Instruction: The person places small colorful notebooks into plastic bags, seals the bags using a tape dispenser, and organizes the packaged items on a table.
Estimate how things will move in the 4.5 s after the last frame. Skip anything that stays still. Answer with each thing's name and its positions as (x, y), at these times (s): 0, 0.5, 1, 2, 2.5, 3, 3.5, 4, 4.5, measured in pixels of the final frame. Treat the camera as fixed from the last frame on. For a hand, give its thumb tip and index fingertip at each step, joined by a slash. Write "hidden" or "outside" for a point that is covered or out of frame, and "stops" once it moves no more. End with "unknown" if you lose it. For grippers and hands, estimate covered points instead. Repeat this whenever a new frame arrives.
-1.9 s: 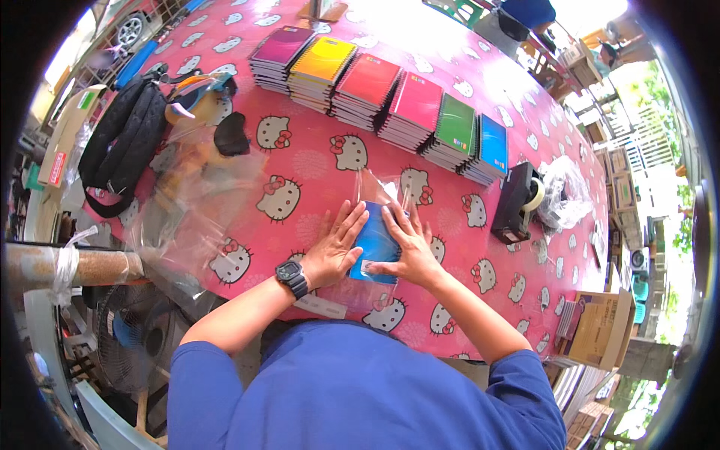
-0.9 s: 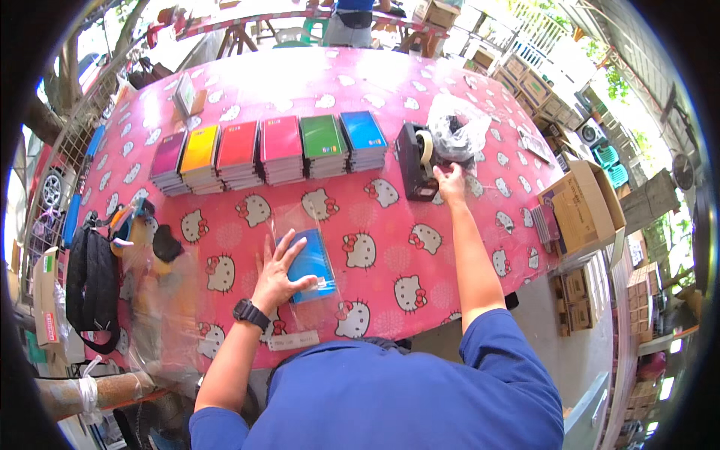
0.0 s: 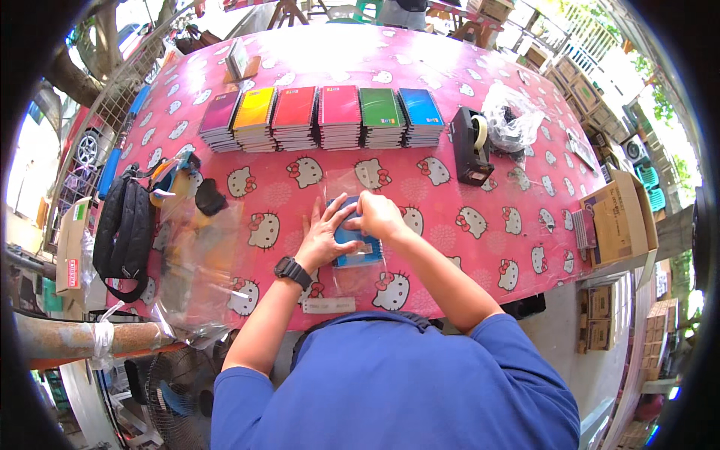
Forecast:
left hand: (360, 249)/(353, 207) (319, 215)/(297, 196) (374, 259)/(353, 217) (327, 255)/(323, 224) (329, 274)/(340, 237) (336, 269)/(366, 242) (340, 268)/(358, 240) (341, 276)/(365, 240) (359, 259)/(361, 236)
right hand: (344, 227)/(363, 208) (387, 246)/(385, 231) (367, 256)/(376, 203) (412, 246)/(404, 208) (397, 264)/(371, 247) (400, 197)/(396, 184) (482, 152)/(485, 151) (369, 209)/(376, 215) (402, 259)/(396, 237)

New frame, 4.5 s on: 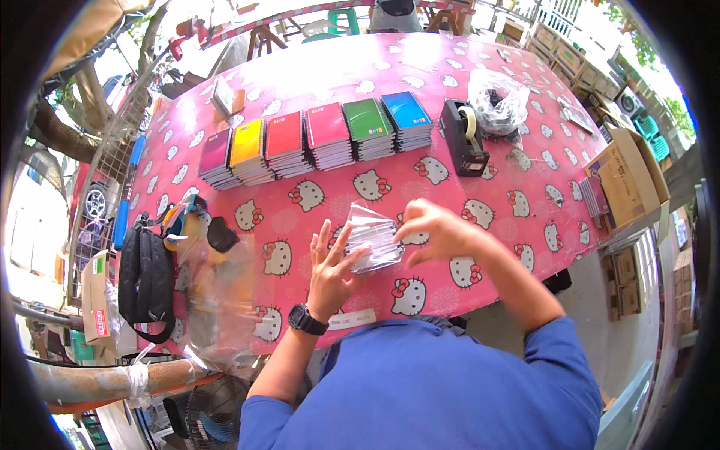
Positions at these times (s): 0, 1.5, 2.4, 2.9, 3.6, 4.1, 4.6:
plastic-wrapped bundle of notebooks: (372, 242) (367, 247) (368, 249) (371, 246) (399, 229) (372, 249) (370, 247)
left hand: (370, 271)/(368, 249) (383, 279)/(368, 246) (386, 284)/(374, 246) (387, 285)/(374, 240) (392, 261)/(348, 195) (370, 273)/(300, 210) (373, 267)/(357, 231)
right hand: (410, 264)/(400, 245) (368, 228)/(370, 224) (420, 174)/(419, 178) (364, 230)/(376, 225) (414, 273)/(411, 230) (403, 272)/(405, 198) (405, 265)/(410, 215)

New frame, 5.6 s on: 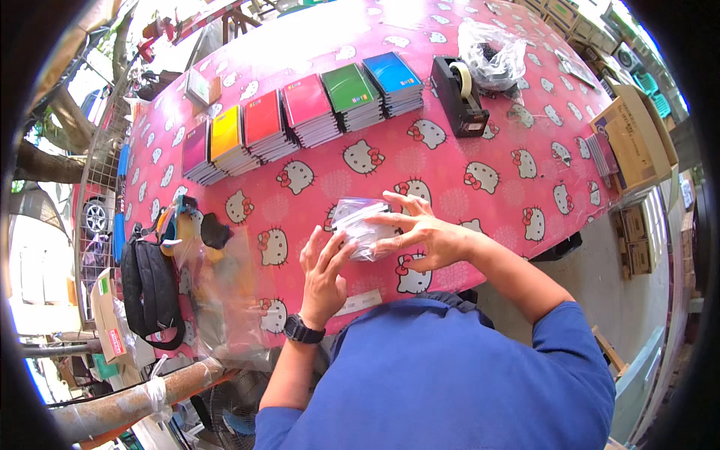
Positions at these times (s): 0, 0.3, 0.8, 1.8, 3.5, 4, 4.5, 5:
plastic-wrapped bundle of notebooks: (363, 229) (366, 232) (368, 228) (369, 225) (363, 235) (362, 240) (363, 246) (366, 245)
left hand: (335, 274)/(355, 243) (346, 268)/(377, 239) (343, 268)/(373, 240) (365, 274)/(365, 228) (365, 246)/(361, 239) (352, 230)/(307, 201) (391, 283)/(373, 243) (393, 281)/(379, 242)
right hand: (414, 265)/(375, 255) (412, 269)/(379, 254) (472, 101)/(478, 102) (396, 215)/(414, 185) (375, 252)/(384, 244) (361, 231)/(370, 213) (422, 139)/(421, 135) (480, 119)/(482, 120)

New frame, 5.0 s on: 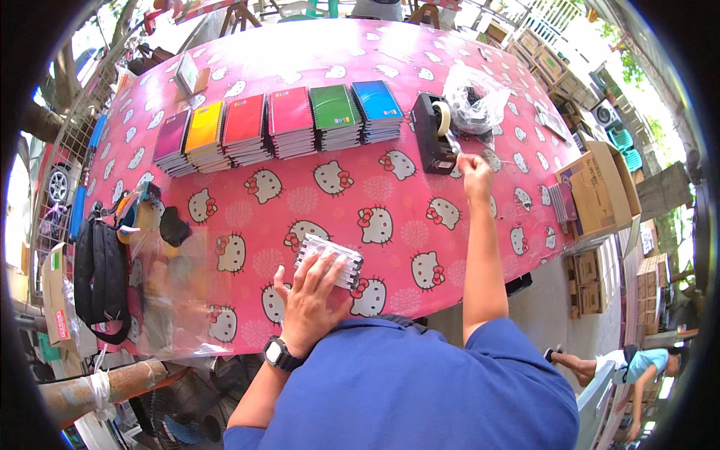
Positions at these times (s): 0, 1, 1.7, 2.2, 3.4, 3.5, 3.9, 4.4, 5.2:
plastic-wrapped bundle of notebooks: (331, 262) (331, 257) (367, 262) (551, 205) stops
single clear plastic sheet: hidden hidden hidden hidden (188, 280) (192, 276) (211, 269) (415, 147) (371, 203)
pile of clear plastic sheets: (172, 290) (172, 290) (172, 290) (172, 290) (164, 322) (161, 320) (169, 317) (138, 278) (169, 288)
left hand: (350, 301)/(342, 261) (349, 294)/(356, 247) (345, 235)/(310, 191) (316, 259)/(305, 229) (204, 288)/(202, 288) (215, 285)/(210, 285) (206, 287)/(208, 286) (129, 315)/(127, 311) (173, 279)/(165, 275)
right hand: (454, 157)/(455, 159) (334, 247)/(354, 228) (378, 266)/(374, 244) (519, 205)/(516, 213) (242, 279)/(241, 273) (232, 279)/(233, 274) (249, 257)/(259, 263) (493, 170)/(480, 167) (400, 252)/(400, 253)

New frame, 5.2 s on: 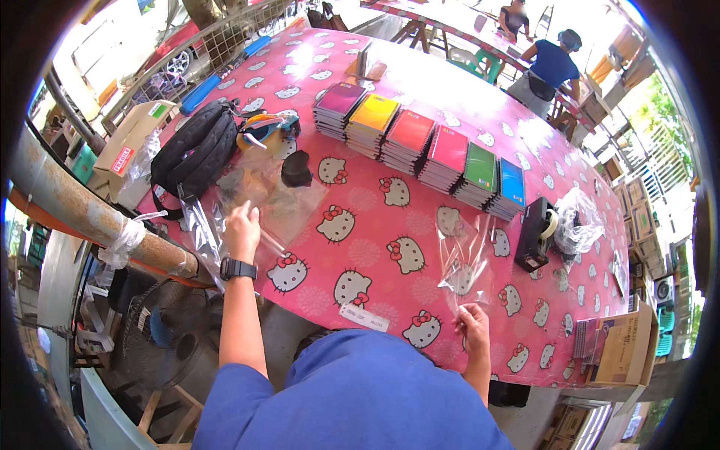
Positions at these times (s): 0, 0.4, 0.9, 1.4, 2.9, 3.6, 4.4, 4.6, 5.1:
single clear plastic sheet: (465, 256) (422, 259) (429, 256) (438, 262) (399, 265) stops
black paperweight: (296, 169) (296, 162) (254, 205) (224, 212) stops
purple spiral notebook: (341, 98) (341, 98) (341, 98) (341, 98) (343, 100) (416, 261) (410, 256) (401, 262) (400, 242)
yellow spiral notebook: (375, 112) (375, 112) (375, 112) (375, 112) (375, 112) (375, 112) (367, 110) (413, 226) (407, 259)
left hand: (260, 209)/(253, 201) (304, 168)/(299, 161) (261, 229)/(255, 205) (408, 251)/(421, 219) (408, 254)/(406, 234) (414, 253)/(419, 239) (407, 247)/(410, 234) (401, 244)/(406, 237) (410, 257)/(407, 239)
right hand: (461, 308)/(459, 309) (447, 310)/(446, 312) (451, 306)/(450, 309) (456, 304)/(466, 299) (314, 121)/(309, 105) (421, 231)/(413, 227) (394, 106)/(395, 97) (429, 197)/(425, 187) (390, 148)/(386, 134)

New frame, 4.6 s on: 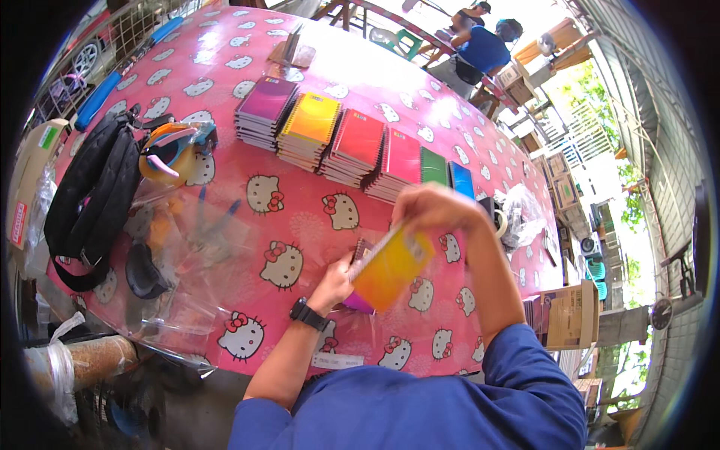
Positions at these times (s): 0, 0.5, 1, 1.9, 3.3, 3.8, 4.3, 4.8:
purple spiral notebook: (360, 287) (357, 266) (353, 263) hidden hidden hidden hidden hidden
yellow spiral notebook: (391, 268) (368, 288) (365, 286) hidden hidden hidden hidden hidden
red spiral notebook: (359, 138) (371, 137) (373, 147) (369, 282) (371, 258) (374, 260) (366, 255) (364, 257)
pink spiral notebook: (403, 156) (403, 156) (403, 156) (407, 156) (380, 295) (383, 296) (380, 292) (371, 293)
green spiral notebook: (434, 169) (434, 169) (434, 169) (434, 169) hidden (448, 182) (412, 251) (392, 288)
left hand: (360, 271)/(362, 261) (373, 285)/(365, 263) (363, 274)/(359, 261) (369, 280)/(362, 258) (375, 290)/(362, 260) (379, 290)/(370, 261) (369, 274)/(360, 255) (375, 289)/(357, 253)
right hand: (404, 231)/(398, 219) (344, 163)/(339, 146) (403, 150)/(404, 143) (388, 183)/(383, 170) (419, 168)/(422, 161) (445, 199)/(444, 189) (432, 264)/(434, 255) (463, 213)/(470, 204)

